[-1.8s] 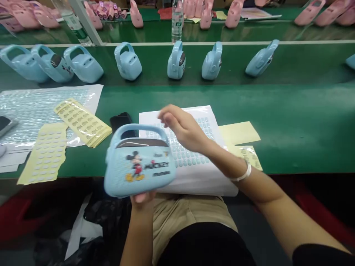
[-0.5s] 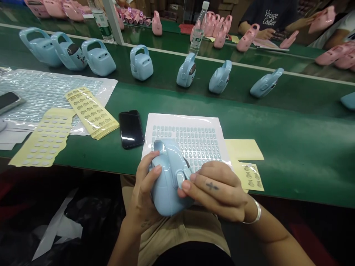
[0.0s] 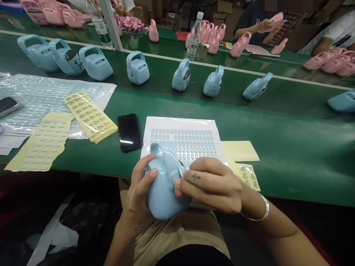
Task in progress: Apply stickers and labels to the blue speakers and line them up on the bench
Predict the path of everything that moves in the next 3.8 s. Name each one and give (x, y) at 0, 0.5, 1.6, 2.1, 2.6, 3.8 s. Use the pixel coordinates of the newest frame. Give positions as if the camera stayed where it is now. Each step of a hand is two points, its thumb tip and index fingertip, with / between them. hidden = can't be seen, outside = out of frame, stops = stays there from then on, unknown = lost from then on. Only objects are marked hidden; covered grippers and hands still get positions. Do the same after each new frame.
blue Mickey speaker: (165, 183) (161, 180) hidden (137, 180) (145, 168) (206, 151)
left hand: (162, 190)/(156, 173) (168, 200)/(150, 166) unknown
right hand: (176, 185)/(179, 186) (174, 181)/(188, 186) (187, 178)/(183, 185) (180, 177)/(182, 183) (216, 186)/(207, 167) (246, 164)/(247, 168)

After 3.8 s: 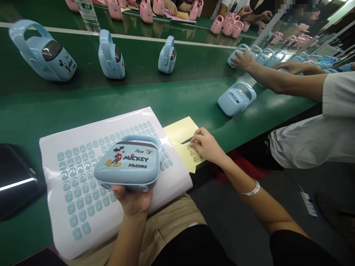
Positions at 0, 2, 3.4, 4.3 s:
blue Mickey speaker: (130, 164) (134, 155) (132, 161) (116, 171)
small white oval label: hidden (144, 232) (98, 262) (142, 207)
left hand: (110, 189)/(120, 150) (132, 173)/(112, 167) (136, 177)/(88, 177) (112, 195)/(78, 179)
right hand: (191, 144)/(192, 148) (143, 230)/(148, 229) (133, 263)/(110, 255) (136, 208)/(146, 203)

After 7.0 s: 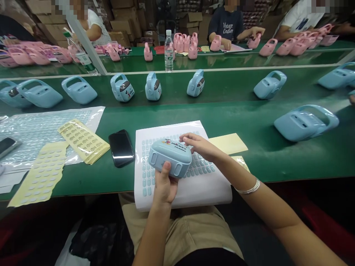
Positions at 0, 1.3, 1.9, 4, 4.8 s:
blue Mickey speaker: (170, 157) (155, 87) stops
blue Mickey speaker: (123, 88) (123, 88) (133, 145) (72, 214) (83, 211)
blue Mickey speaker: (196, 84) (196, 84) (196, 84) (189, 111) (191, 110)
left hand: (170, 161)/(162, 148) (155, 153)/(155, 152) (101, 151)/(71, 148) (57, 247)/(56, 208) (63, 257)/(80, 195)
right hand: (180, 141)/(179, 141) (123, 78)/(115, 74) (90, 114)/(89, 118) (184, 100)/(180, 98) (149, 193)/(149, 197)

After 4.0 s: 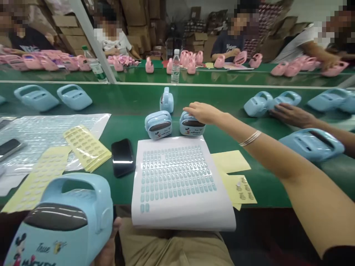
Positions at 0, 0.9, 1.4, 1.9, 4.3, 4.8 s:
blue Mickey speaker: (64, 225) (76, 223) (158, 217) (178, 213) hidden (136, 174)
left hand: outside/(50, 219) outside/(78, 209) (132, 240)/(137, 192) (158, 227)/(153, 192) unknown
right hand: (188, 114)/(184, 111) (147, 208)/(146, 212) (176, 228)/(163, 234) (194, 226)/(189, 239) (173, 198)/(173, 196) (236, 176)/(229, 170)

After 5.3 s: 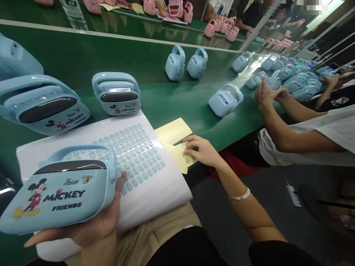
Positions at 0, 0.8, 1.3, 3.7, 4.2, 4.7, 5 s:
blue Mickey speaker: (58, 188) (64, 184) (72, 191) hidden outside stops
blue Mickey speaker: (44, 107) (44, 107) (44, 107) (44, 107) outside hidden outside
left hand: (28, 230)/(65, 169) (23, 224)/(67, 162) (26, 256)/(78, 167) (88, 170)/(85, 162) outside unknown
right hand: (185, 150)/(186, 153) (187, 160)/(191, 160) (124, 194)/(132, 192) unknown

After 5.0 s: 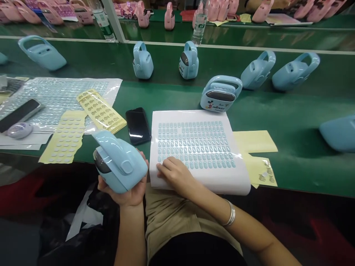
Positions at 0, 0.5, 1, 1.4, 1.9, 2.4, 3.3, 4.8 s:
blue Mickey speaker: (120, 163) (137, 167) (162, 164) (162, 163) (158, 165) (167, 168) (168, 169) (177, 158)
left hand: (97, 175)/(121, 148) (115, 174)/(137, 149) (143, 166)/(160, 159) (145, 165)/(158, 161) (139, 163)/(151, 159) (166, 172)/(141, 185) (169, 174)/(157, 199) (171, 156)/(173, 136)
right hand: (159, 172)/(160, 173) (172, 159)/(170, 156) (184, 169)/(179, 174) (184, 168)/(182, 171) (177, 173)/(176, 172) (228, 183)/(231, 174) (194, 176)/(202, 182) (268, 170)/(269, 174)

